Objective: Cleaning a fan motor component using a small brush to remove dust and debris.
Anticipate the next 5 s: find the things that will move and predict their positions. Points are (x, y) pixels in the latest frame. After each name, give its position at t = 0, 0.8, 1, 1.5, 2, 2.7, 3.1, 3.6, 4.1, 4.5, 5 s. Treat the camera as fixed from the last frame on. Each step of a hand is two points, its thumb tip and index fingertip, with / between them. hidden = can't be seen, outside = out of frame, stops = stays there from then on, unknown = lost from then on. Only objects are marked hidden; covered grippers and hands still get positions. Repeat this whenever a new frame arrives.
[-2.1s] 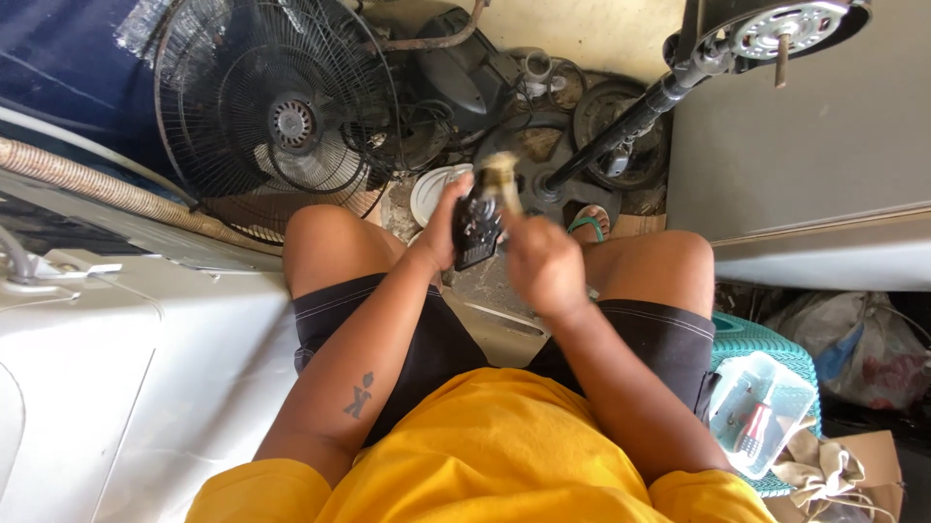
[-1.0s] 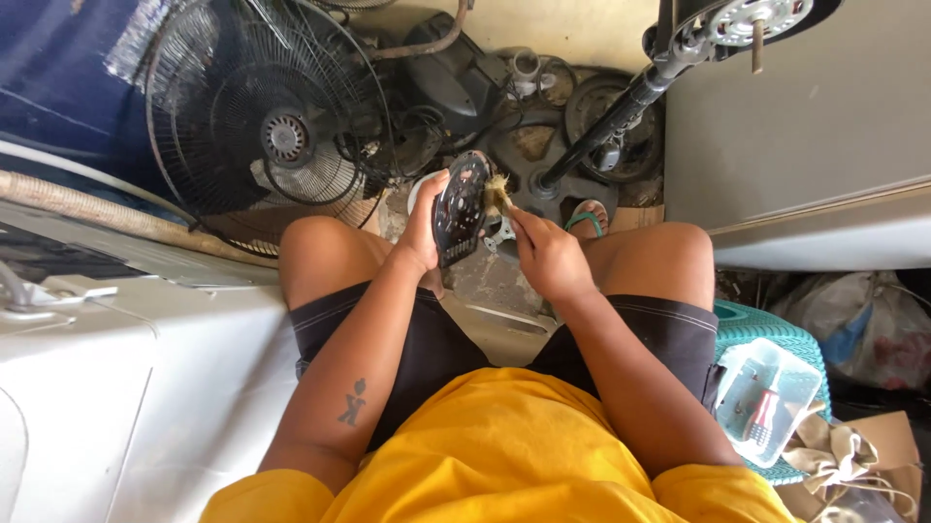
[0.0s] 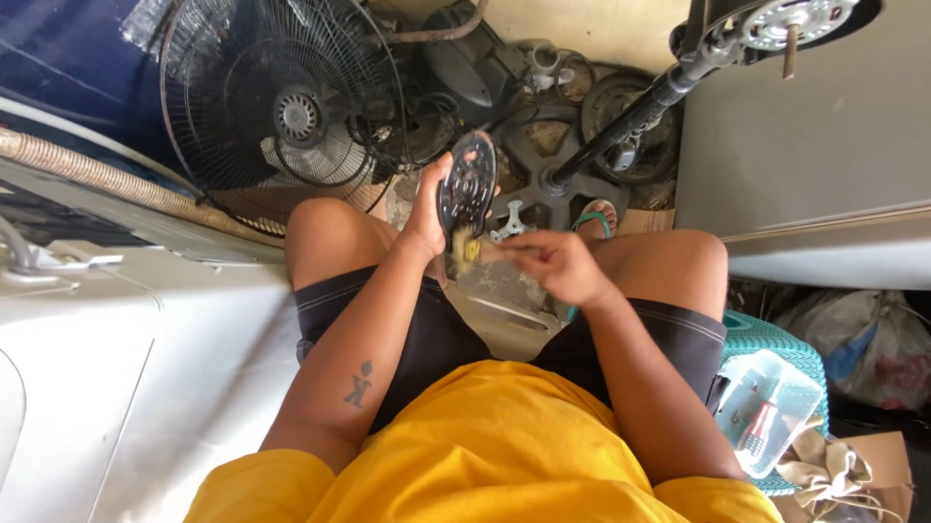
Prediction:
black round metal motor cover: (468, 189) (474, 198) (476, 188) (496, 152) (492, 122) (484, 112) (483, 119) (487, 119) (472, 104) (468, 92) (478, 94)
small brush with red-tipped wooden handle: (489, 251) (505, 208) (494, 227) (513, 171) (502, 130) (488, 147) (484, 162) (539, 110) (479, 169) (510, 134) (478, 159)
left hand: (448, 152)/(477, 152) (461, 153)/(484, 158) (455, 147)/(485, 156) (468, 110)/(499, 121) (455, 76)/(488, 89) (446, 61)/(489, 73) (452, 75)/(486, 86) (462, 65)/(504, 74) (434, 75)/(473, 74) (428, 67)/(473, 62) (439, 52)/(487, 54)
right hand: (509, 261)/(503, 247) (510, 223)/(512, 210) (502, 244)/(503, 231) (509, 177)/(507, 175) (500, 133)/(504, 144) (498, 165)/(497, 178) (487, 182)/(489, 192) (540, 114)/(529, 128) (478, 192)/(480, 198) (515, 137)/(514, 150) (479, 171)/(478, 185)

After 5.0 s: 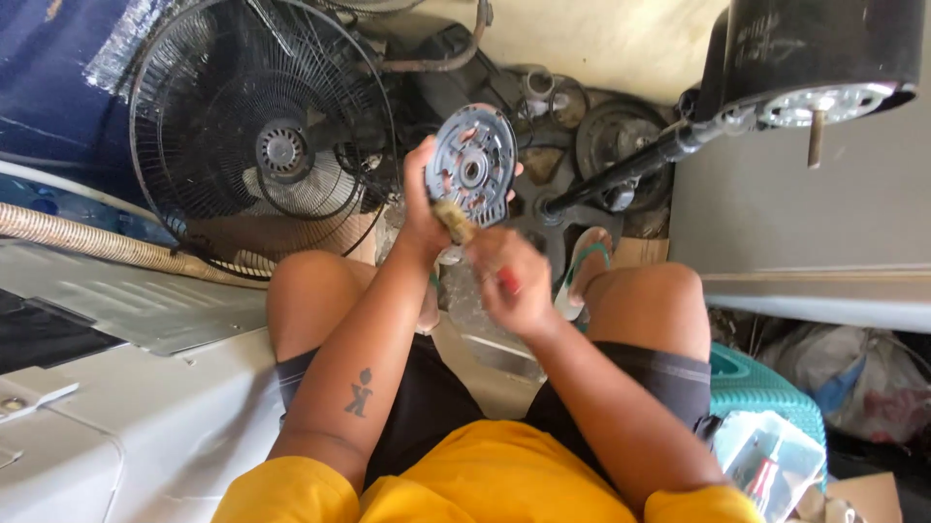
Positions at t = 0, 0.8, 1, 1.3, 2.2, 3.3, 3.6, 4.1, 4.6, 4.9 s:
black round metal motor cover: (471, 167) (479, 187) (472, 178) (470, 174) (486, 191) (485, 208) (480, 204) (490, 191) (489, 205) (491, 204)
small brush with red-tipped wooden handle: (471, 243) (530, 176) (470, 241) (465, 235) (500, 190) (518, 187) (510, 198) (536, 177) stops
left hand: (427, 123)/(481, 123) (454, 129)/(496, 132) (439, 134)/(482, 133) (424, 135)/(474, 130) (452, 150)/(483, 164) (472, 146)/(497, 163) (463, 150)/(488, 160) (469, 150)/(496, 160) (472, 147)/(502, 174) (477, 146)/(504, 173)
right hand: (473, 258)/(471, 271) (534, 189)/(523, 196) (486, 245)/(480, 251) (459, 245)/(458, 248) (501, 217)/(499, 224) (522, 200)/(520, 219) (514, 215)/(499, 217) (532, 187)/(525, 181) (524, 190)/(525, 195) (531, 191)/(524, 203)

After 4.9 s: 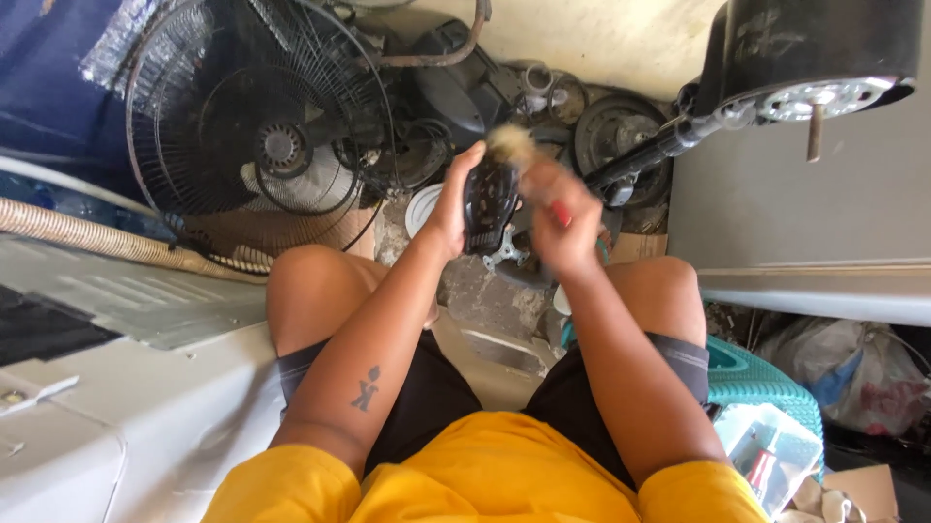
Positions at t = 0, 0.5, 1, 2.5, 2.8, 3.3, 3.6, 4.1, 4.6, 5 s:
black round metal motor cover: (490, 198) (490, 194) (490, 190) (475, 161) (474, 164) (487, 176) (500, 182) (493, 194) (489, 185) (489, 194)
small brush with red-tipped wooden handle: (529, 171) (515, 195) (514, 200) (507, 212) (494, 217) (550, 167) (558, 159) (522, 191) (498, 204) (537, 167)
left hand: (476, 139)/(503, 167) (473, 135)/(502, 155) (472, 135)/(499, 149) (425, 125)/(476, 119) (429, 122)/(485, 127) (457, 136)/(495, 135) (476, 138)/(511, 144) (475, 138)/(507, 149) (462, 120)/(497, 150) (464, 137)/(498, 156)
right hand: (531, 185)/(524, 197) (511, 197)/(511, 196) (524, 189)/(522, 191) (508, 213)/(503, 210) (484, 219)/(485, 218) (548, 166)/(546, 167) (558, 164)/(554, 169) (528, 198)/(524, 212) (489, 210)/(489, 220) (561, 187)/(564, 207)

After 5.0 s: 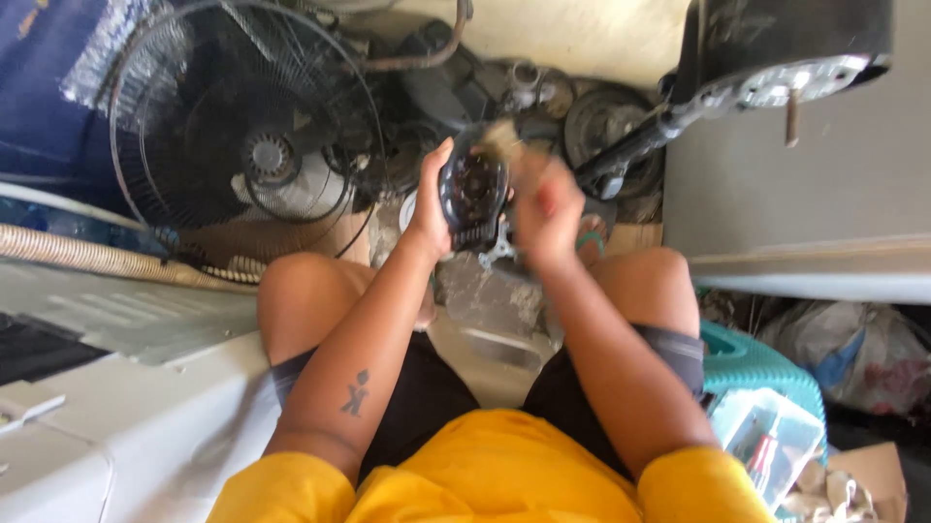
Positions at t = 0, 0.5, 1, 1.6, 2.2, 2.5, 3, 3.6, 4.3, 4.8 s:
black round metal motor cover: (474, 192) (473, 181) (472, 192) (465, 177) (457, 166) (466, 166) (513, 154) (473, 142) stops
small brush with red-tipped wooden handle: (521, 163) (478, 197) (504, 174) (509, 176) (581, 172) (567, 183) (585, 196) (580, 170) (542, 158) (527, 179)
left hand: (446, 135)/(482, 153) (436, 144)/(468, 154) (447, 137)/(478, 146) (430, 124)/(472, 128) (406, 122)/(463, 120) (405, 127)/(461, 123) (490, 137)/(496, 144) (480, 147)/(469, 144) (491, 155)/(481, 147) (475, 147)/(467, 144)
right hand: (546, 182)/(550, 202) (485, 215)/(476, 224) (510, 194)/(511, 207) (511, 189)/(510, 204) (598, 155)/(579, 172) (533, 169)/(531, 161) (566, 155)/(571, 155) (593, 150)/(576, 159) (536, 178)/(542, 157) (524, 200)/(520, 186)

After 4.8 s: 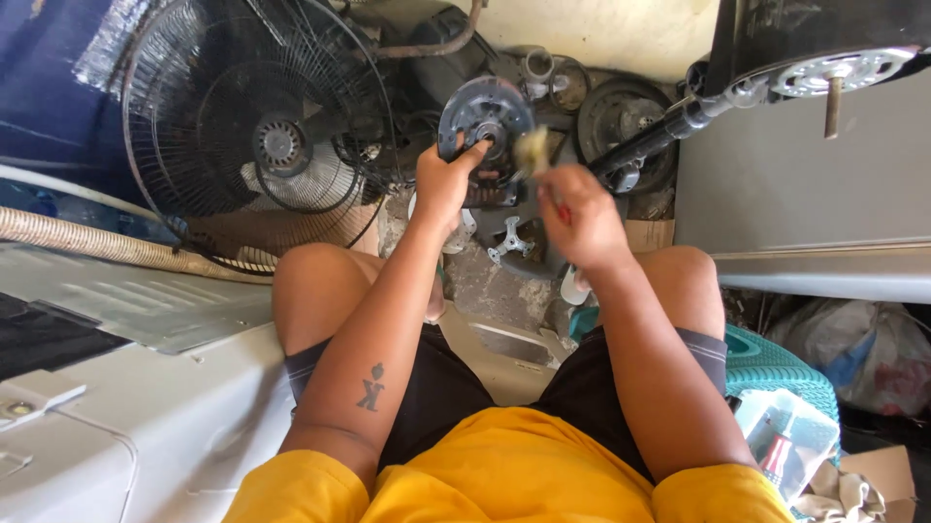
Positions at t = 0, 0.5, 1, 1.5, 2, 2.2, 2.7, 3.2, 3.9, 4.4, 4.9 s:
black round metal motor cover: (486, 139) (486, 141) (481, 134) (491, 134) (510, 165) (518, 170) (512, 177) (506, 166) (504, 165) (520, 170) (520, 172)
small brush with red-tipped wooden handle: (544, 174) (524, 207) (507, 214) (567, 160) (582, 155) (518, 175) (550, 142) (540, 155) (538, 174) (489, 180) (514, 163)
left hand: (489, 141)/(480, 138) (490, 145)/(478, 142) (480, 139)/(473, 134) (500, 135)/(492, 140) (507, 165)/(502, 157) (517, 174)/(509, 167) (520, 173)/(505, 157) (503, 164)/(490, 150) (499, 169)/(495, 156) (503, 174)/(495, 176) (518, 173)/(509, 169)
right hand: (540, 196)/(537, 182) (526, 221)/(519, 214) (504, 229)/(499, 220) (561, 182)/(567, 155) (578, 178)/(581, 152) (532, 205)/(518, 184) (544, 159)/(549, 136) (533, 172)/(543, 148) (529, 223)/(526, 193) (497, 205)/(493, 183) (524, 187)/(519, 169)

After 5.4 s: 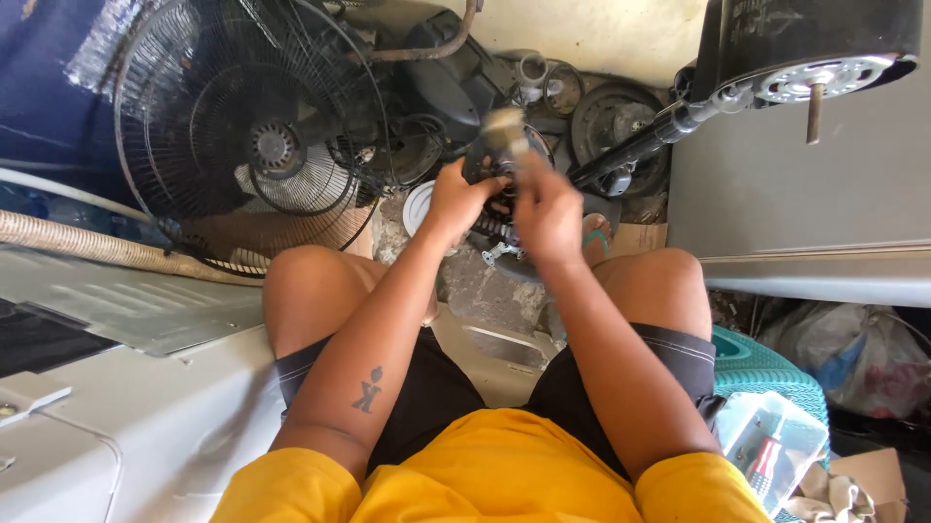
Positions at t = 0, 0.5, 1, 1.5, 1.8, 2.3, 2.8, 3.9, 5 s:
black round metal motor cover: (505, 183) (502, 184) (500, 181) (502, 175) (500, 181) (499, 176) (492, 170) (494, 180) (485, 167)
small brush with red-tipped wooden handle: (516, 154) (531, 154) (506, 164) (484, 181) (488, 180) (481, 180) (479, 182) (497, 176) (567, 161)
left hand: (509, 186)/(497, 177) (513, 187)/(504, 180) (503, 186)/(490, 177) (498, 188)/(485, 179) (491, 188)/(490, 178) (488, 184)/(480, 182) (481, 183)/(469, 184) (497, 191)/(486, 181) (500, 171)/(483, 159)
right hand: (523, 182)/(521, 163) (540, 176)/(544, 152) (518, 190)/(513, 180) (488, 208)/(485, 184) (494, 211)/(499, 208) (489, 212)/(487, 186) (483, 209)/(483, 179) (506, 199)/(499, 184) (564, 176)/(568, 166)

